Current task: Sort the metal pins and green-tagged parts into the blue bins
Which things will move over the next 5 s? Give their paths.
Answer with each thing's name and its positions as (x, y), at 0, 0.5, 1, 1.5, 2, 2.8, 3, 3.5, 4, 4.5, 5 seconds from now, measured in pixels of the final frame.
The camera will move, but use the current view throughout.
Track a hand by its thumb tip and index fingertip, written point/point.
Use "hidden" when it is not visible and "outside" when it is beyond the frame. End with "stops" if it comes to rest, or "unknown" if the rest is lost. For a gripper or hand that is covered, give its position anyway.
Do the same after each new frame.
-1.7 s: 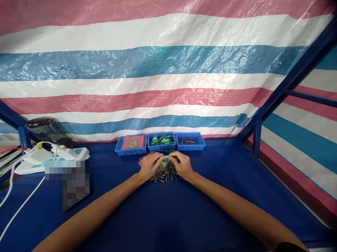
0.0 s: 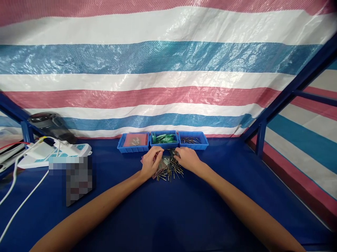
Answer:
left hand: (161, 153)/(164, 151) (161, 152)/(164, 151) (160, 153)/(163, 151) (161, 174)/(161, 151) (165, 174)/(163, 154) (164, 173)/(163, 153) (164, 175)/(163, 153) (165, 176)/(164, 155) (163, 176)/(161, 152) (159, 167)/(158, 149) (162, 173)/(163, 154)
right hand: (175, 155)/(177, 155) (172, 158)/(172, 155) (173, 152)/(171, 149) (171, 178)/(169, 155) (167, 170)/(167, 154) (169, 169)/(168, 149) (172, 177)/(169, 157) (171, 169)/(170, 162) (169, 161)/(170, 162) (167, 157)/(164, 151) (167, 169)/(167, 152)

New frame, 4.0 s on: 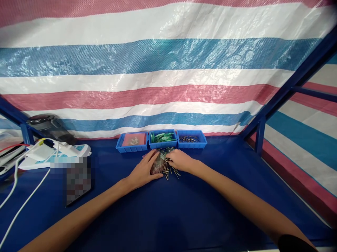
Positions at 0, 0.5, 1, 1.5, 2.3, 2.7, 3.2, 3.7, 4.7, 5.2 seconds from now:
left hand: (162, 175)/(160, 152) (157, 166)/(157, 149) (161, 172)/(162, 154) (157, 154)/(160, 151) (164, 151)/(167, 148) (165, 153)/(166, 152) (164, 153)/(166, 152) (160, 151)/(162, 148) (164, 153)/(165, 148) (166, 155)/(166, 149)
right hand: (168, 161)/(169, 161) (166, 156)/(163, 150) (166, 168)/(166, 151) (173, 153)/(174, 151) (169, 153)/(168, 155) (170, 153)/(169, 153) (169, 153)/(170, 158) (171, 153)/(169, 156) (170, 154)/(168, 152) (172, 154)/(170, 154)

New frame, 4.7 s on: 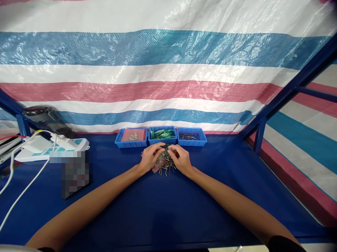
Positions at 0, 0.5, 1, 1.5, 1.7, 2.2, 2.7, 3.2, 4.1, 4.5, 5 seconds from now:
right hand: (170, 151)/(167, 149) (171, 150)/(169, 151) (172, 149)/(170, 150) (171, 150)/(169, 151) (171, 150)/(169, 151) (171, 150)/(170, 152) (168, 151)/(169, 156) (168, 153)/(165, 152) (167, 154)/(166, 156) (167, 155)/(167, 156) (170, 151)/(167, 151)

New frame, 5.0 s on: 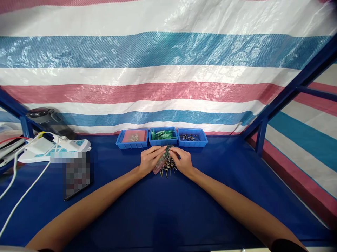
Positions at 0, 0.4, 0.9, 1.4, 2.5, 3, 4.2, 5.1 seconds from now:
left hand: (163, 153)/(167, 147) (163, 152)/(167, 146) (163, 152)/(167, 146) (163, 151)/(167, 148) (164, 153)/(166, 151) (164, 153)/(166, 151) (163, 153)/(166, 151) (157, 150)/(159, 148)

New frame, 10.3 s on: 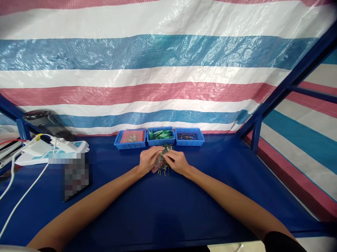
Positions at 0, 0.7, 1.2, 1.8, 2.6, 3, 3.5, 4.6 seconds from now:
right hand: (165, 156)/(163, 158) (167, 153)/(164, 154) (179, 134)/(176, 135) (172, 152)/(171, 151) (170, 149)/(167, 150) (169, 150)/(166, 150) (168, 151)/(168, 157) (168, 152)/(174, 161)

